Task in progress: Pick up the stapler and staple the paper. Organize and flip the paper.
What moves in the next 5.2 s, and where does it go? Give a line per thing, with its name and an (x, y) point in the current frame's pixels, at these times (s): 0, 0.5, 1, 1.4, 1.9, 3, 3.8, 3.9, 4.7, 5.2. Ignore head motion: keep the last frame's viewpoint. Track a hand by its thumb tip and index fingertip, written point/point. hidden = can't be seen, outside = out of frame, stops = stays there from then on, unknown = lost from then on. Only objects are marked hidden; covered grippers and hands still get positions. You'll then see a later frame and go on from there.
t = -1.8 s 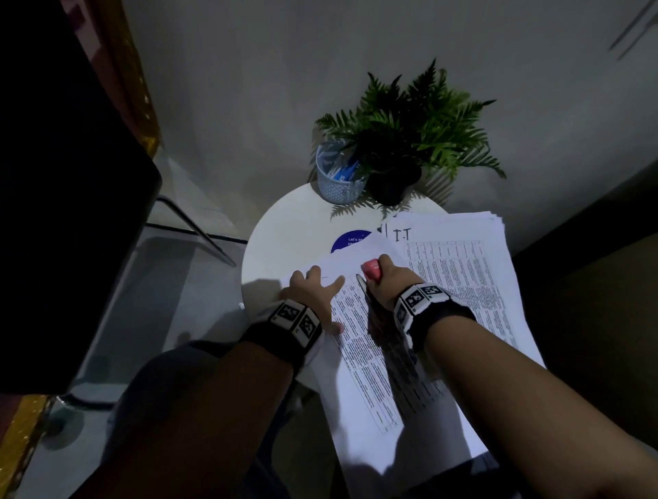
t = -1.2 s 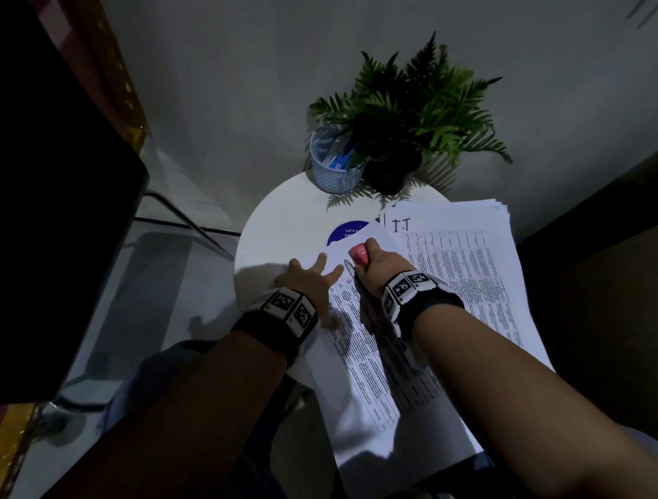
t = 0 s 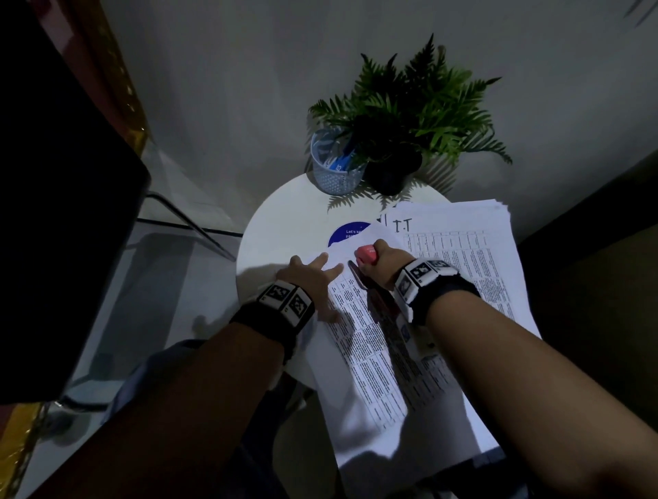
pink-red stapler: (369, 263) (438, 264) (520, 352) stops
printed paper sheets: (382, 360) (367, 344) (405, 365) (451, 394) (451, 394) (473, 410) (470, 374) (473, 374) (444, 354) (446, 374)
left hand: (340, 316)/(340, 261) (308, 299)/(288, 262) (336, 309)/(341, 312) (399, 316)/(393, 330) (417, 304)/(416, 310) (439, 296)/(420, 309) (402, 283)/(405, 303) (406, 281)/(409, 298) (394, 265)/(398, 272) (401, 281)/(404, 305)
right hand: (361, 262)/(374, 255) (432, 256)/(450, 242) (354, 299)/(365, 310) (405, 311)/(419, 332) (430, 315)/(440, 329) (498, 281)/(505, 294) outside/(645, 290) (645, 281)/(627, 279) (502, 238)/(514, 238) (412, 311)/(415, 319)

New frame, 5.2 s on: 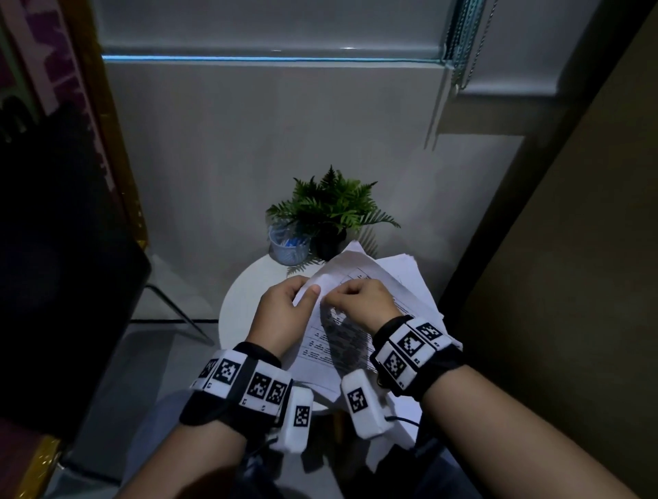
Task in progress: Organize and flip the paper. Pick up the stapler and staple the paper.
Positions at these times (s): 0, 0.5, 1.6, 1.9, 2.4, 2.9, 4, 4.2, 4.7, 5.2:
pink-red stapler: hidden hidden hidden hidden hidden (370, 306) (370, 306) (370, 306) (370, 306) (369, 286)
printed paper sheets: (350, 334) (355, 341) (351, 323) (348, 310) (326, 278) (310, 272) (305, 286) (306, 292) (298, 329) (298, 337)
left hand: (315, 284)/(318, 296) (314, 288)/(321, 292) (297, 268)/(298, 277) (320, 250)/(308, 262) (267, 225)/(232, 212) (273, 258)/(249, 244) (238, 284)/(224, 273) (243, 308)/(235, 304) (287, 266)/(273, 244) (305, 274)/(307, 266)
right hand: (325, 302)/(327, 306) (326, 301)/(333, 307) (491, 281)/(485, 285) (396, 276)/(401, 248) (370, 238)/(368, 225) (351, 248)/(364, 234) (374, 266)/(375, 263) (371, 294)/(371, 292) (342, 302)/(336, 299) (360, 299)/(378, 292)

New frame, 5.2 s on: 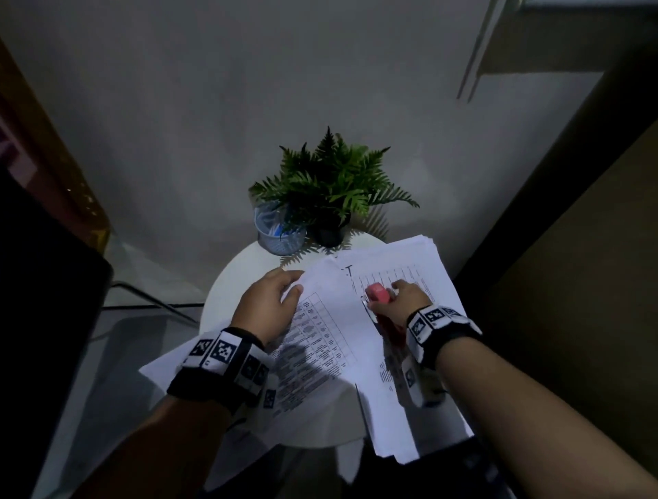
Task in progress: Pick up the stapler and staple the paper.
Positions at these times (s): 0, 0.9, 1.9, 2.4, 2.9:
pink-red stapler: (383, 307) (404, 283) (471, 352) (454, 350) (398, 312)
printed paper sheets: (293, 360) (298, 369) (306, 327) (393, 343) (393, 343)
left hand: (298, 282)/(301, 269) (314, 291)/(320, 275) (242, 271)/(242, 266) (293, 360)/(293, 340) (266, 387)/(267, 356)
right hand: (369, 303)/(390, 290) (382, 232)/(401, 232) (451, 247)/(425, 271) (427, 300)/(431, 323) (376, 293)/(392, 298)

